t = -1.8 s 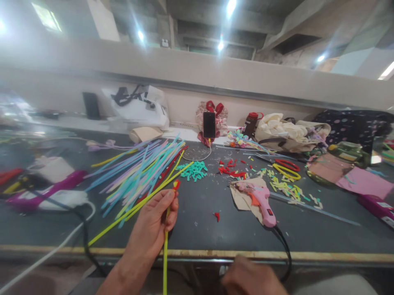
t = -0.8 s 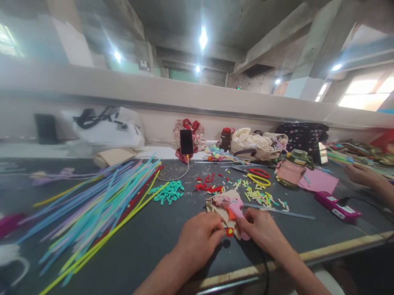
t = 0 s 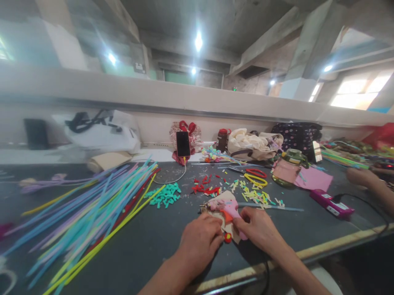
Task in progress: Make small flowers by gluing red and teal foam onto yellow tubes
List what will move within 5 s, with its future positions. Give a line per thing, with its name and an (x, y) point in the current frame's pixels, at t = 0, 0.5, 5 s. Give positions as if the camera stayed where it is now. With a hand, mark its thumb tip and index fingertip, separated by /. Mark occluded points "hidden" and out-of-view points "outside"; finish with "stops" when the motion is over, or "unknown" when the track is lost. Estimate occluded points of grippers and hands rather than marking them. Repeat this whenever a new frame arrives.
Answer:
yellow tube with red flower tip: (226, 238) (226, 236) (182, 244)
pink hot glue gun: (231, 212) (250, 198) hidden
beige paper mat: (223, 215) (226, 214) (216, 201)
left hand: (223, 237)/(227, 245) (223, 237)/(226, 244) (184, 221)/(182, 227)
right hand: (239, 218)/(243, 229) (252, 199)/(256, 210) unknown

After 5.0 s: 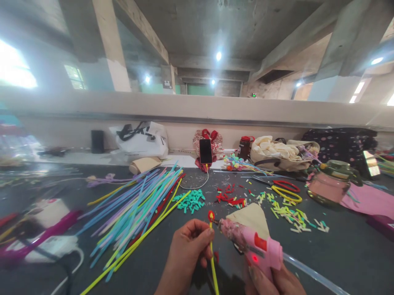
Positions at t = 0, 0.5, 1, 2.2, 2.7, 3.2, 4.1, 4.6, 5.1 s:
yellow tube with red flower tip: (212, 254) (212, 254) (212, 255) (192, 277) (200, 267) (211, 265) (216, 271) (227, 253) (228, 256)
pink hot glue gun: hidden hidden (278, 240) (264, 225) stops
red foam petal: (216, 256) (216, 256) (216, 256) hidden (220, 237) hidden hidden (243, 243) (238, 259)
left hand: (213, 229)/(211, 235) (215, 230)/(211, 236) (213, 227)/(210, 235) (200, 245)/(195, 250) (209, 237)/(205, 244) (217, 239)/(215, 250) (225, 247)/(224, 258) (226, 253)/(224, 265) (226, 253)/(229, 266)

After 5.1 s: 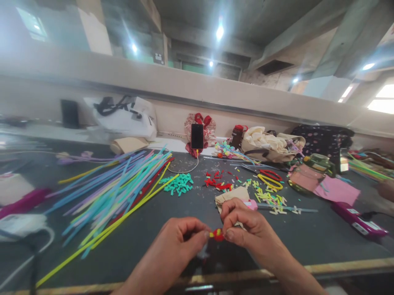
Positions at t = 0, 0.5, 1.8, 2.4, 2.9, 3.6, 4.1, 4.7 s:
red foam petal: (221, 238) (218, 236) (219, 233) (216, 232) (215, 229) hidden hidden hidden
right hand: (225, 233)/(225, 239) (224, 231)/(223, 239) (225, 227)/(223, 235) (223, 228)/(222, 235) (223, 226)/(222, 229) (222, 224)/(218, 222) (228, 224)/(222, 222) (224, 233)/(223, 238)

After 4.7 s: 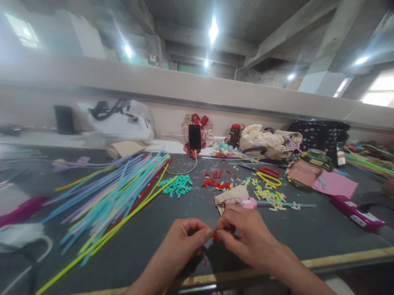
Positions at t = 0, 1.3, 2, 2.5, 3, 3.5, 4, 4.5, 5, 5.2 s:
yellow tube with red flower tip: (214, 236) (207, 230) (205, 232) (195, 221) (192, 219) stops
left hand: (214, 231)/(211, 242) (209, 223)/(205, 233) (208, 229)/(201, 235) (198, 215)/(190, 228) (196, 214)/(194, 218) (192, 214)/(192, 222) (190, 214)/(188, 226) (190, 216)/(192, 227) (188, 217)/(184, 227) (188, 217)/(182, 229)
right hand: (224, 232)/(223, 238) (232, 221)/(223, 221) (212, 235)/(205, 233) (212, 234)/(207, 210) (195, 220)/(201, 220) (196, 217)/(195, 219) (193, 217)/(195, 220) (190, 233)/(192, 207) (196, 225)/(192, 212) (197, 222)/(190, 208)

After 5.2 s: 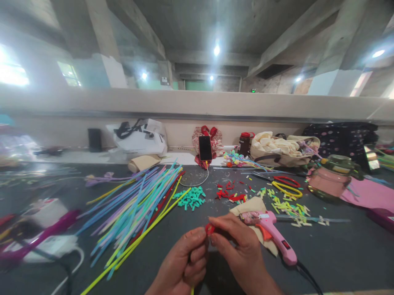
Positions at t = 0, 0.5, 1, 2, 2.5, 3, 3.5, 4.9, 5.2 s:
yellow tube with red flower tip: (207, 234) (206, 235) (208, 237) (212, 240) (212, 234) (208, 231) (210, 258) (213, 257) (214, 247)
left hand: (205, 232)/(199, 244) (204, 231)/(198, 245) (208, 234)/(209, 244) (211, 237)/(211, 245) (212, 234)/(213, 243) (209, 237)/(209, 252) (200, 228)/(205, 226) (194, 221)/(200, 214) (213, 231)/(210, 233)
right hand: (214, 237)/(207, 222) (213, 237)/(206, 227) (213, 249)/(210, 224) (210, 248)/(204, 234) (213, 240)/(207, 232) (211, 236)/(208, 235) (209, 241)/(212, 248) (212, 235)/(210, 244) (218, 231)/(214, 235)

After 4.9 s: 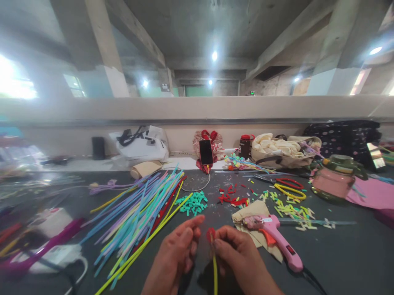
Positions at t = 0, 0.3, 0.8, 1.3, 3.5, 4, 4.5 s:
yellow tube with red flower tip: (215, 264) (216, 254) (214, 252) (214, 252) hidden hidden (204, 217)
left hand: (196, 227)/(201, 220) (214, 237)/(212, 239) (221, 239)/(221, 244) (221, 239)/(220, 244) unknown
right hand: (213, 241)/(212, 250) (219, 237)/(216, 241) (227, 234)/(223, 223) (230, 246)/(233, 251) (242, 182)/(244, 183) (234, 185)/(234, 184) (239, 197)/(233, 198)

